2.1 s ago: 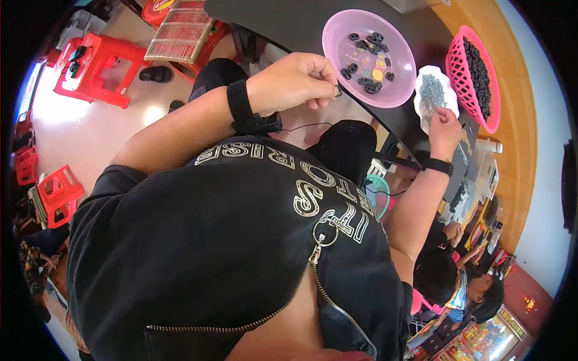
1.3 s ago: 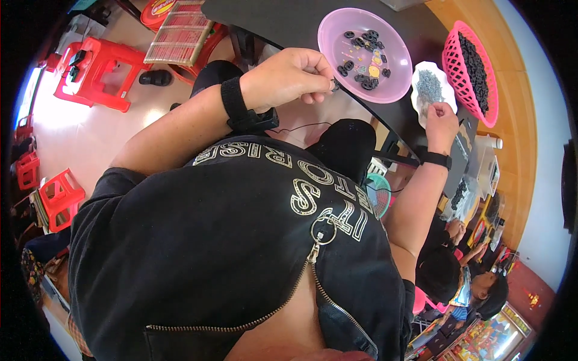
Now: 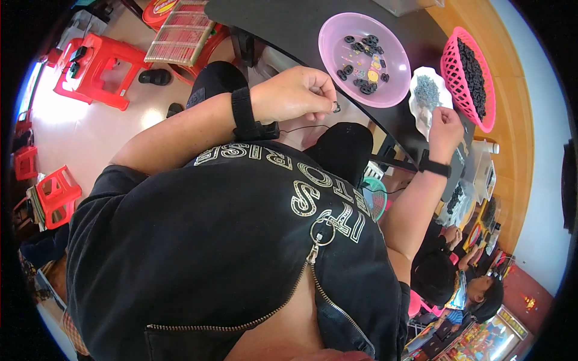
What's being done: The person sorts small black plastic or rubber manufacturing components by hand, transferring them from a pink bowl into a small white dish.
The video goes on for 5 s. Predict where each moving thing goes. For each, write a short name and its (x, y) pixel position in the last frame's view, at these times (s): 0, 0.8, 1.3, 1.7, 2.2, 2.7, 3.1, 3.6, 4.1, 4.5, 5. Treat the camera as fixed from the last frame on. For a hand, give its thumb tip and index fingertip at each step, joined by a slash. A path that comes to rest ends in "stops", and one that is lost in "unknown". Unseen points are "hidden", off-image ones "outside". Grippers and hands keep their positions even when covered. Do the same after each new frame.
small black oval plastic part: (336, 107) (346, 124) (342, 128) (338, 128) (340, 114) (331, 107) (327, 99) (338, 112) (344, 127) (346, 136) (348, 131)
small black oval plastic ring: (348, 69) (348, 69) (348, 69) (348, 69) (348, 69) (350, 68) (371, 84) (361, 123) (369, 132) (361, 133) (354, 128)
left hand: (335, 106)/(332, 106) (342, 122)/(341, 121) (339, 127)/(337, 126) (335, 128)/(333, 126) (336, 111)/(335, 112) (327, 105)/(327, 106) (325, 97)/(324, 98) (336, 110)/(335, 111) (343, 125)/(342, 124) (347, 135)/(344, 133) (346, 129)/(343, 129)
right hand: (434, 109)/(435, 110) (355, 123)/(353, 120) (350, 124)/(350, 126) (344, 123)/(344, 128) (367, 97)/(366, 92) (355, 72)/(356, 64) (373, 87)/(376, 84) (365, 122)/(360, 114) (372, 131)/(370, 120) (365, 134)/(365, 124) (358, 130)/(357, 120)

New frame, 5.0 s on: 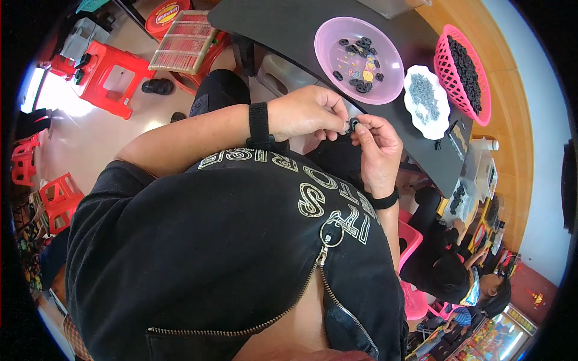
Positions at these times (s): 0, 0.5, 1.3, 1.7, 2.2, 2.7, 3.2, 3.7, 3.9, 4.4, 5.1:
small black oval plastic part: (349, 127) (351, 116) (353, 117) (353, 116) (352, 116) (349, 119) (352, 125) (352, 127) (353, 128) hidden hidden
left hand: (346, 125)/(344, 126) (345, 113)/(346, 114) (346, 112)/(348, 116) (345, 111)/(348, 115) (348, 112)/(349, 115) (349, 109)/(349, 116) (349, 117)/(349, 123) (348, 118)/(349, 125) (348, 114)/(348, 120) (336, 105)/(341, 107) (348, 83)/(347, 77)
right hand: (358, 126)/(357, 116) (355, 122)/(356, 109) (355, 123)/(358, 108) (346, 125)/(358, 105) (347, 126)/(358, 106) (343, 126)/(356, 108) (346, 128)/(354, 115) (345, 129)/(354, 116) (347, 133)/(356, 120) (438, 112)/(441, 105) (419, 107)/(420, 106)

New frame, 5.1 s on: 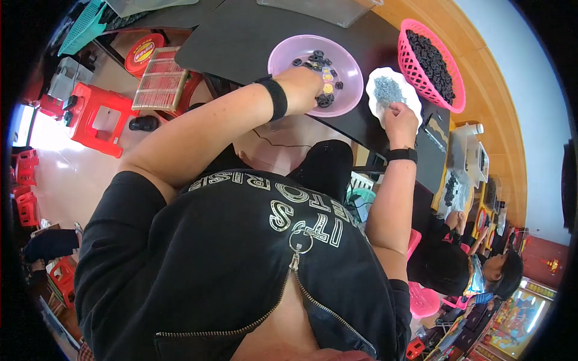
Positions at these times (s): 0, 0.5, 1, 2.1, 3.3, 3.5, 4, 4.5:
small black oval plastic part: hidden hidden (319, 78) (320, 145) (316, 151) (314, 152) (313, 150) (305, 132)
left hand: (313, 101)/(311, 95) (314, 99)/(310, 98) (311, 81)/(310, 77) (317, 148)/(324, 132) (310, 151)/(319, 139) (309, 153)/(318, 141) (310, 146)/(315, 140) (300, 132)/(309, 127)
right hand: (390, 109)/(391, 107) (391, 107)/(392, 108) (402, 106)/(402, 100) (328, 143)/(326, 142) (322, 150)/(320, 152) (320, 150)/(318, 153) (319, 142)/(317, 151) (339, 98)/(341, 94)

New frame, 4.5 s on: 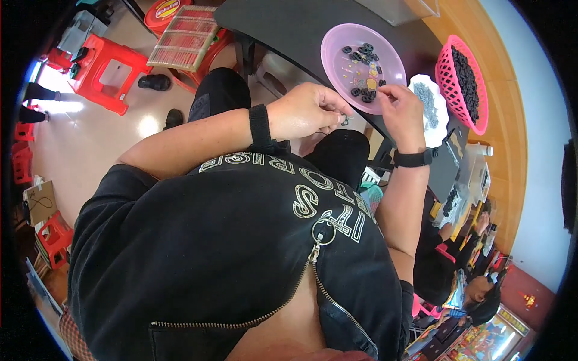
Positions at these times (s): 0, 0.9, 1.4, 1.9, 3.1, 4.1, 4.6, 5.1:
small black oval plastic part: (345, 121) (345, 112) (354, 115) (357, 125) (361, 123) (362, 131) (357, 136) (357, 133)
small black oval plastic ring: hidden (381, 84) (384, 105) (368, 118) (362, 122) (363, 131) (358, 136) (358, 133)
left hand: (341, 120)/(350, 116) (341, 110)/(348, 109) (350, 113)/(353, 113) (353, 123)/(354, 125) (355, 121)/(355, 123) (361, 125)/(359, 129) (357, 127)/(355, 133) (356, 126)/(353, 131)
right hand: (381, 94)/(382, 91) (384, 86)/(382, 80) (386, 109)/(385, 100) (373, 121)/(371, 114) (352, 130)/(365, 114) (354, 133)/(363, 121) (351, 135)/(360, 126) (348, 135)/(359, 123)

